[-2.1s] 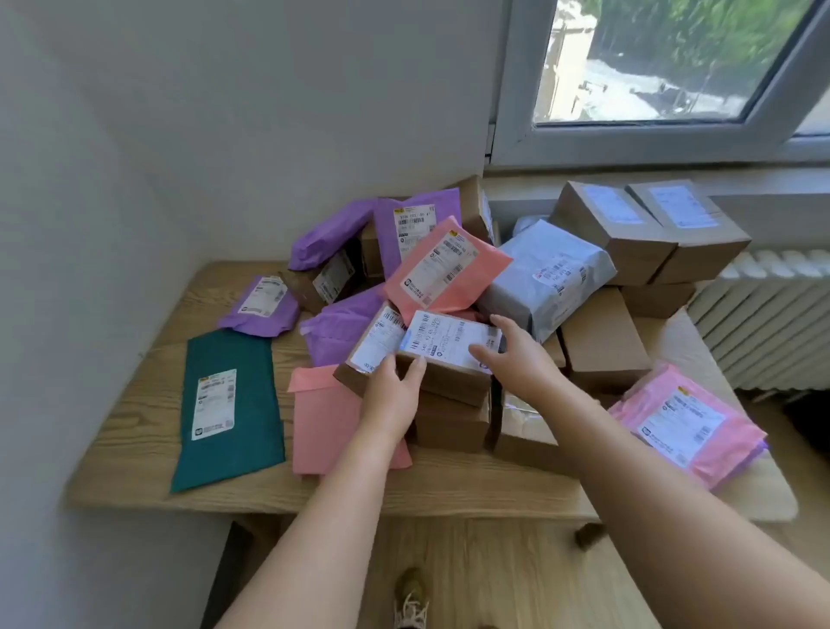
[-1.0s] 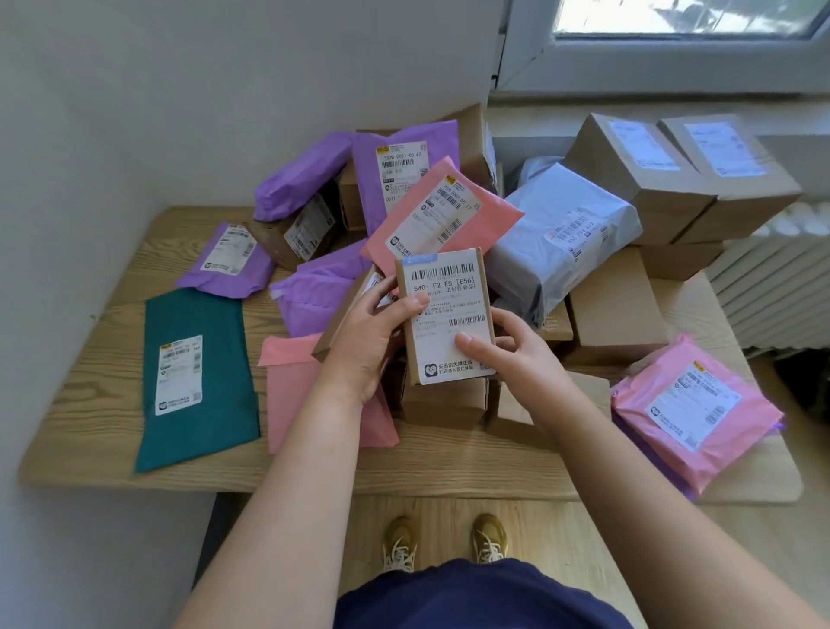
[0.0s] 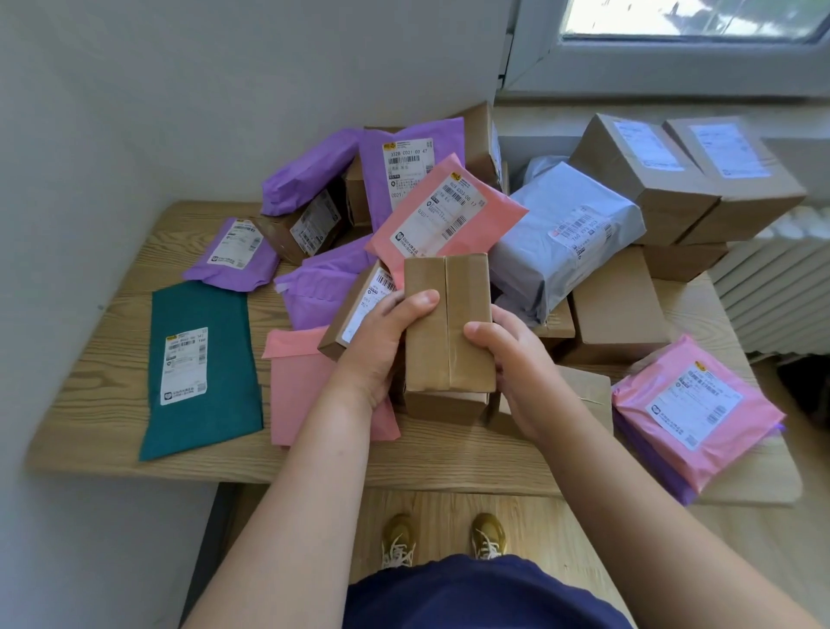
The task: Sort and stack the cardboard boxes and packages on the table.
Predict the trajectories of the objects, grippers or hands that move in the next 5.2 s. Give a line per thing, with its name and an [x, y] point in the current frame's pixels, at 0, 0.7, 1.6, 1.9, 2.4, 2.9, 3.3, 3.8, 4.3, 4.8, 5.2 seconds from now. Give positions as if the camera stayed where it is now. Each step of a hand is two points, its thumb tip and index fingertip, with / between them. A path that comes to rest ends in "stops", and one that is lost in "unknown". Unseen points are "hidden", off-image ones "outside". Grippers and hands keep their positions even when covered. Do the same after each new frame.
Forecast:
small cardboard box with white label: [449, 323] [459, 308] [451, 311] [451, 324] [448, 323] [433, 283] [413, 289] [413, 290] [352, 272] [195, 271] [133, 224]
left hand: [438, 298]/[449, 295] [432, 274]/[434, 258] [432, 282]/[429, 282] [443, 298]/[434, 291] [430, 281]/[442, 293] [371, 265]/[409, 310] [362, 276]/[380, 291] [365, 264]/[385, 280] [307, 254]/[303, 242] [130, 221]/[171, 239] [108, 239]/[113, 240]
right hand: [465, 332]/[457, 309] [473, 308]/[472, 261] [496, 286]/[487, 277] [472, 309]/[461, 301] [491, 292]/[468, 313] [461, 307]/[458, 278] [447, 292]/[443, 271] [451, 288]/[482, 267] [397, 268]/[427, 269] [211, 240]/[223, 241] [153, 220]/[174, 231]

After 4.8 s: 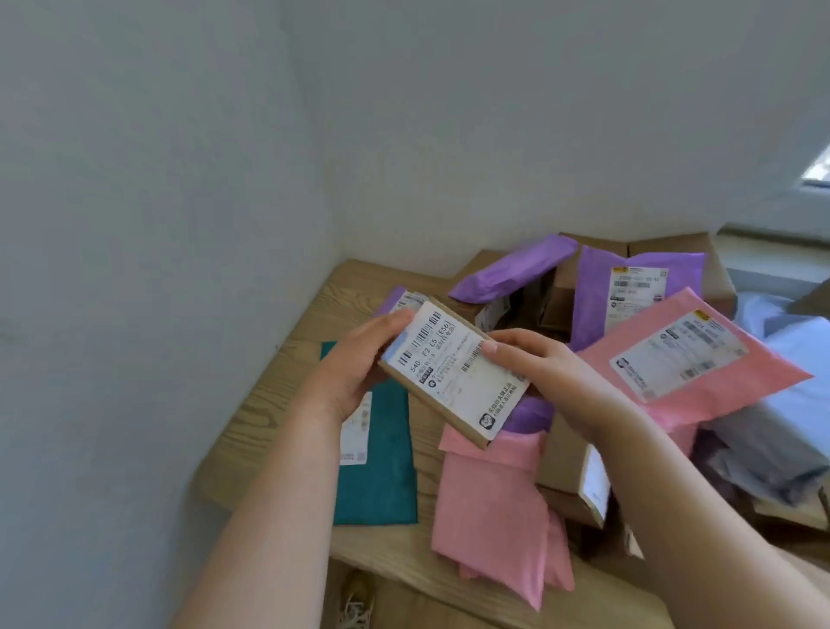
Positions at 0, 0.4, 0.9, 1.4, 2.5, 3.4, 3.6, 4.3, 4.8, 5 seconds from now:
small cardboard box with white label: [455, 370] [364, 296] [341, 271] [334, 254] stops
small purple mailer bag: [399, 301] [399, 301] [399, 301] [399, 301] [389, 315] [359, 320] [367, 317] [392, 280] stops
left hand: [414, 312]/[430, 330] [337, 303]/[337, 303] [321, 281]/[320, 280] [318, 284]/[316, 269] [370, 313]/[369, 315] [338, 305]/[341, 298] [343, 299]/[349, 292] [364, 270]/[361, 273] [378, 276]/[369, 268] [376, 279]/[372, 277]
right hand: [484, 346]/[478, 342] [376, 292]/[384, 303] [346, 277]/[346, 282] [343, 267]/[344, 266] [401, 334]/[415, 328] [376, 344]/[382, 336] [387, 336]/[392, 325] [461, 312]/[450, 323] [399, 342]/[405, 355] [392, 339]/[401, 352]

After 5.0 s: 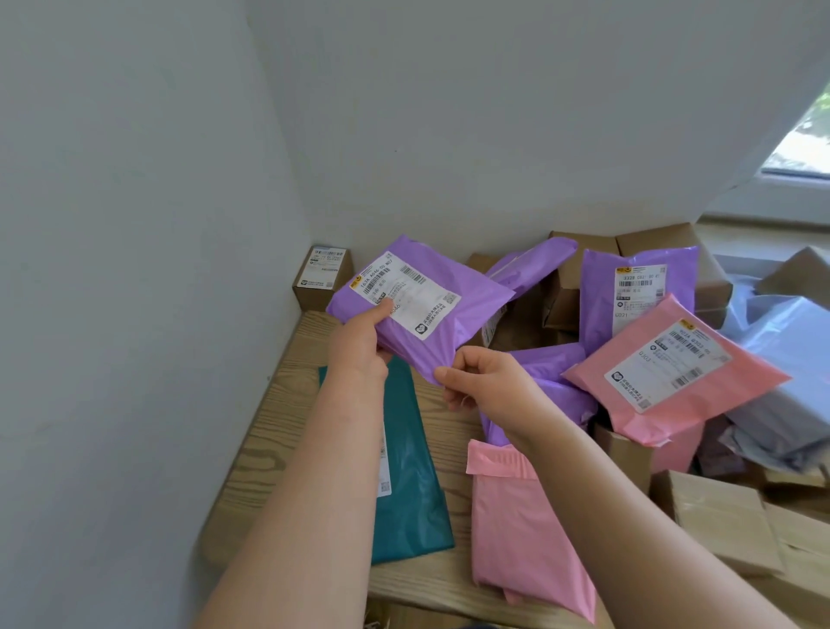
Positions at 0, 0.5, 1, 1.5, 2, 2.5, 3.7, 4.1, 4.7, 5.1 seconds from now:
small purple mailer bag: [419, 303] [438, 317] [440, 303] [437, 334] [439, 317] [443, 332] [430, 353] [422, 357] [389, 411] [373, 446]
left hand: [397, 305]/[387, 302] [417, 321]/[417, 293] [450, 298]/[454, 301] [404, 306]/[415, 306] [420, 333]/[440, 300] [424, 327]/[444, 306] [390, 318]/[386, 314] [383, 328]/[383, 330] [365, 411]/[357, 402] [362, 472]/[357, 429]
right hand: [434, 372]/[447, 385] [480, 336]/[491, 317] [459, 351]/[455, 311] [483, 327]/[508, 292] [470, 290]/[479, 322] [482, 311]/[497, 329] [510, 310]/[505, 317] [489, 364]/[463, 313] [415, 432]/[432, 387] [396, 487]/[399, 433]

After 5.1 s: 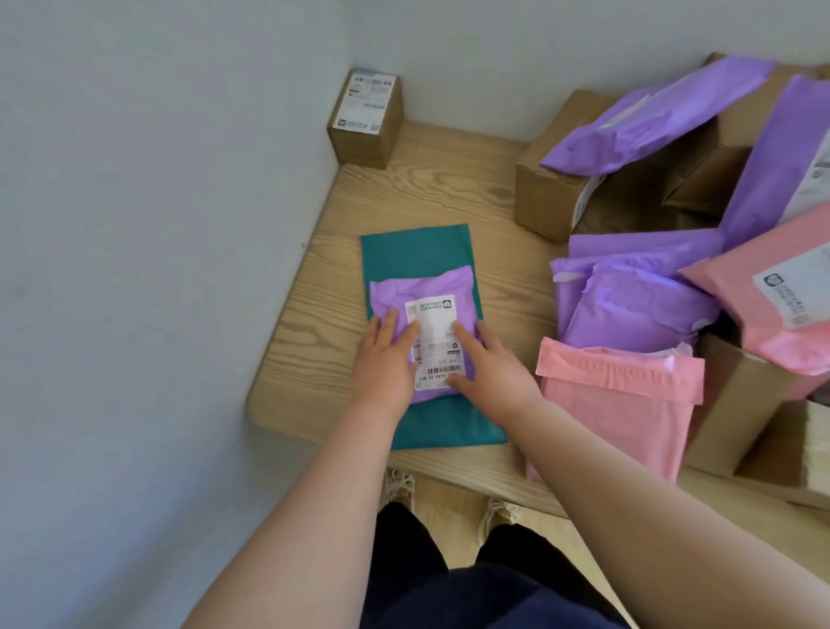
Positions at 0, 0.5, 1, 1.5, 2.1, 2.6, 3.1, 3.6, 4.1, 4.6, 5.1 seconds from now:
small purple mailer bag: [425, 332] [428, 331] [451, 333] [422, 247] [433, 120] [423, 115] [409, 150] stops
teal mailer bag: [428, 337] [428, 337] [428, 337] [428, 337] [428, 337] [428, 337] [435, 338] [437, 341] [434, 317] [500, 274] [560, 326]
left hand: [412, 357]/[407, 311] [410, 357]/[410, 317] [413, 306]/[437, 258] [393, 262]/[385, 260] [401, 169]/[387, 169] [383, 176]/[381, 167] [377, 242]/[370, 224] [394, 333]/[398, 320] [415, 296]/[416, 296] [450, 243]/[452, 237] [520, 261]/[505, 244]
right hand: [450, 377]/[456, 321] [451, 373]/[470, 316] [480, 336]/[463, 297] [469, 253]/[508, 239] [457, 182]/[473, 153] [456, 174]/[459, 147] [449, 236]/[466, 211] [461, 337]/[479, 320] [458, 315]/[473, 310] [566, 246]/[558, 241] [685, 146]/[671, 148]

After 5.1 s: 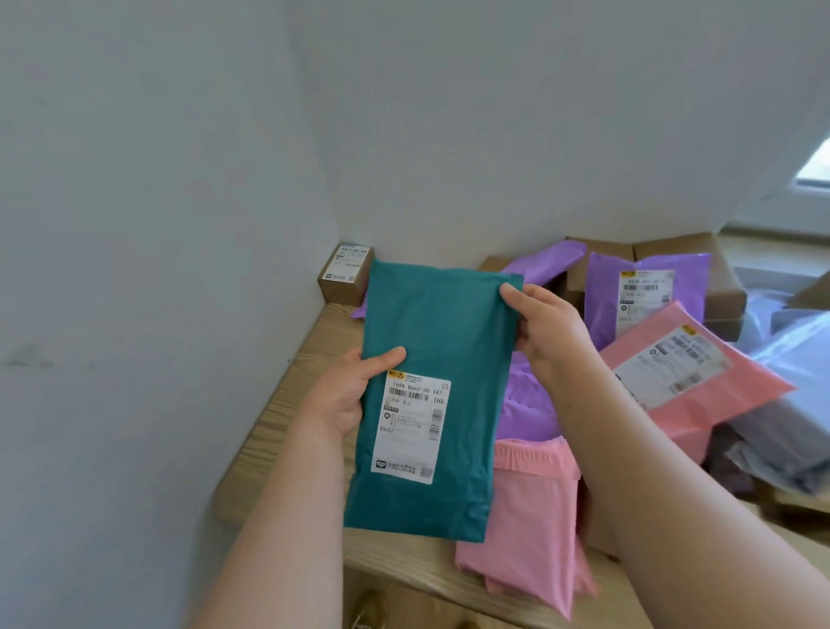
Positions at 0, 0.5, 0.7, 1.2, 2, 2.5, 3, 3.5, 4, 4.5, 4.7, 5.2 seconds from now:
teal mailer bag: [433, 397] [415, 361] [432, 338] [430, 328] [427, 318] [425, 380] [405, 403] [411, 413] [410, 411] [408, 409] [398, 422] [399, 365]
left hand: [407, 355]/[409, 348] [356, 292]/[362, 293] [356, 326]/[366, 324] [338, 321]/[344, 325] [323, 295]/[335, 313] [355, 309]/[368, 315] [349, 319]/[358, 323] [350, 331]/[365, 335] [374, 327]/[386, 321] [384, 333]/[400, 318] [380, 325]/[391, 309] [320, 310]/[332, 305]
right hand: [499, 289]/[491, 290] [423, 356]/[419, 351] [425, 344]/[420, 335] [417, 329]/[415, 322] [428, 301]/[427, 305] [437, 300]/[433, 307] [461, 323]/[451, 305] [481, 298]/[476, 307] [405, 323]/[415, 302] [424, 306]/[424, 312] [430, 304]/[428, 309] [415, 356]/[420, 331]

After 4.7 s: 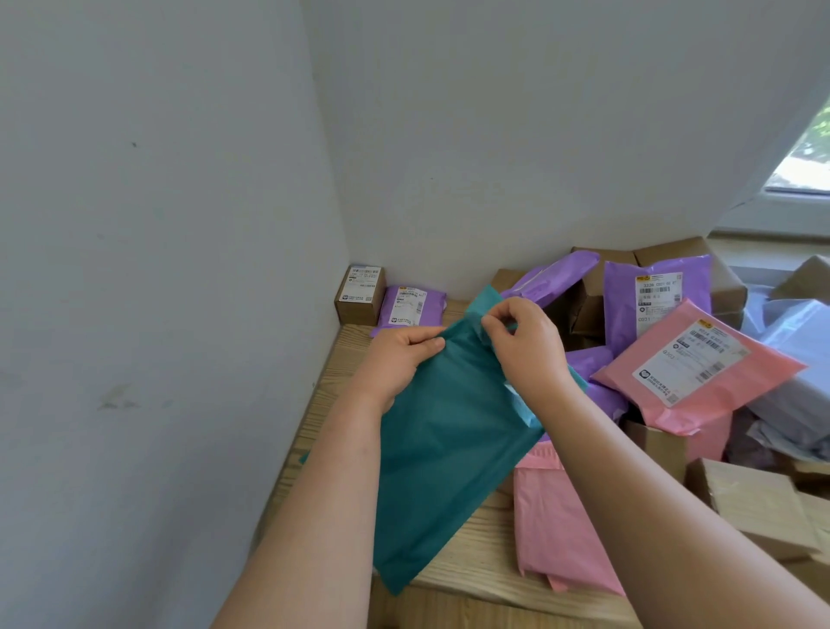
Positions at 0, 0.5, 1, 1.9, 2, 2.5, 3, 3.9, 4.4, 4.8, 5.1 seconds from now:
teal mailer bag: [447, 434] [441, 379] [445, 361] [394, 421] [383, 440] [352, 423] [347, 411] stops
salmon pink mailer bag with label: [693, 364] [693, 364] [693, 364] [693, 364] [693, 364] [693, 364] [693, 364] [693, 364] [693, 364] [677, 369] [672, 371]
left hand: [441, 341]/[449, 325] [375, 331]/[382, 326] [393, 345]/[373, 313] [354, 413]/[357, 398] [341, 418]/[344, 406] [323, 433]/[324, 403] [330, 424]/[328, 396] [517, 412]/[519, 387] [650, 414]/[639, 385] [649, 374]/[631, 352] [651, 363]/[620, 350]
right hand: [489, 317]/[489, 322] [476, 368]/[477, 343] [510, 339]/[508, 300] [419, 429]/[416, 406] [405, 443]/[404, 419] [383, 424]/[379, 406] [392, 418]/[383, 397] [620, 432]/[610, 415] [766, 423]/[759, 410] [737, 399]/[731, 392] [731, 387]/[719, 372]

